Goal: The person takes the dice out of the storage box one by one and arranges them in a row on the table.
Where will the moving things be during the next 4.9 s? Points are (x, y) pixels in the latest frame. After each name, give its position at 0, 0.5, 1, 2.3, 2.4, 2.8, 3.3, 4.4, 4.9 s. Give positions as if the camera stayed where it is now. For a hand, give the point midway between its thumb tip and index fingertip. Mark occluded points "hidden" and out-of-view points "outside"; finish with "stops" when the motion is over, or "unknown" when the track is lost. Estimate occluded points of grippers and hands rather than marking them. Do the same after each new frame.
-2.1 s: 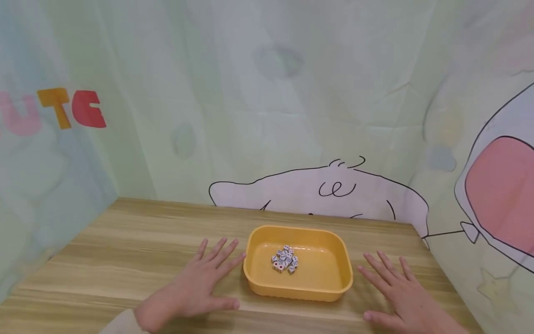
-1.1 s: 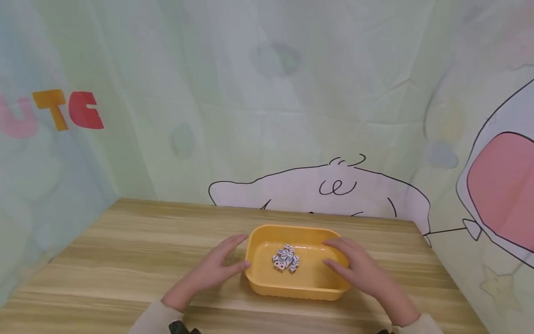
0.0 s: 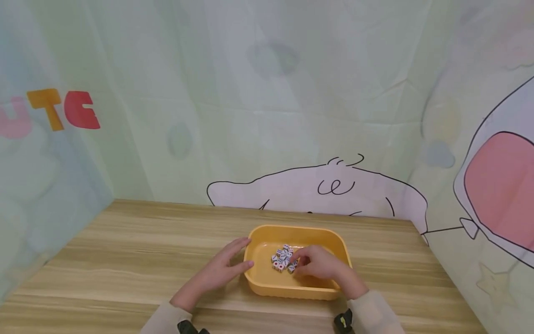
small white die: (295, 263) (294, 264) (294, 264) (355, 251) (353, 255) (351, 257) (350, 258) hidden (351, 260)
right hand: (282, 267) (280, 268) (284, 264) (341, 252) (340, 255) (339, 258) (339, 256) (294, 251) (288, 260)

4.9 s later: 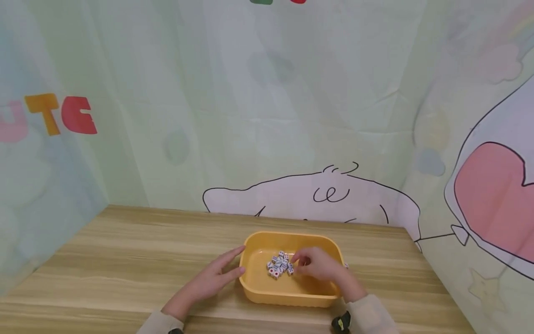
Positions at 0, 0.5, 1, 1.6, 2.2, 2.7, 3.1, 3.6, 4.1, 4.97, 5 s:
small white die: (290, 270) (290, 271) (292, 272) (294, 267) (312, 257) (337, 248) (352, 251) (356, 260) (352, 264) stops
right hand: (284, 266) (281, 270) (283, 272) (284, 269) (301, 258) (323, 249) (338, 252) (343, 261) (341, 266) stops

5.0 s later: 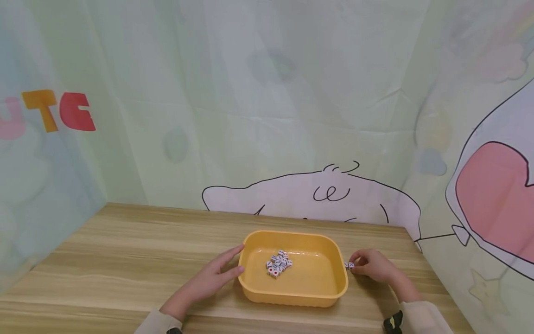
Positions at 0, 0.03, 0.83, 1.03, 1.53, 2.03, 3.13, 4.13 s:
small white die: (290, 263) (290, 263) (290, 263) (290, 263) (290, 263) (290, 263) (290, 262) (338, 245)
right hand: (340, 266) (340, 265) (319, 247) (307, 249) (288, 254) (280, 260) (280, 263) (324, 245)

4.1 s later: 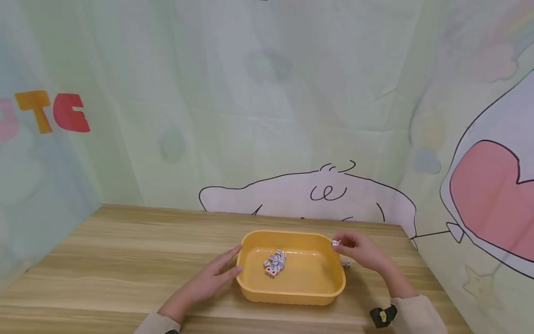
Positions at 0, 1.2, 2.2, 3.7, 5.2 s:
small white die: (335, 244) (355, 263) stops
right hand: (321, 244) (342, 264) (343, 261) (279, 256) (275, 268)

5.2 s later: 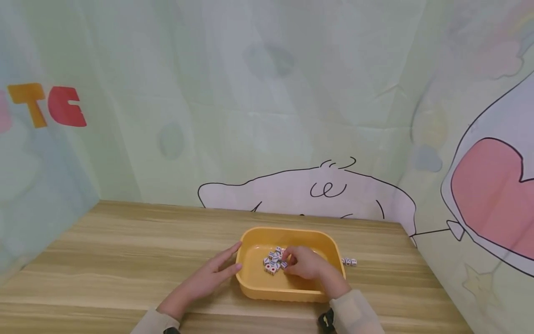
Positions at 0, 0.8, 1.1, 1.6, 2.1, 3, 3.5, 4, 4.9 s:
small white die: (284, 264) (292, 258) (315, 246) (347, 249) (361, 257) (361, 262) stops
right hand: (274, 266) (281, 259) (302, 248) (334, 251) (349, 258) (348, 263) (349, 262) (340, 248) (291, 251)

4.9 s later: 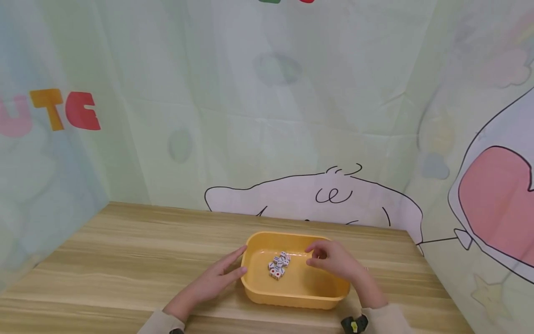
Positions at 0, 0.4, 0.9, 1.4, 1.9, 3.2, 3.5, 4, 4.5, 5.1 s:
small white die: (282, 270) (282, 270) (282, 270) (283, 270) (283, 270) (320, 251) (339, 251) (364, 258) (370, 265) (372, 267)
right hand: (296, 256) (280, 261) (272, 268) (272, 270) (271, 271) (308, 253) (325, 253) (350, 260) (358, 265) (360, 268)

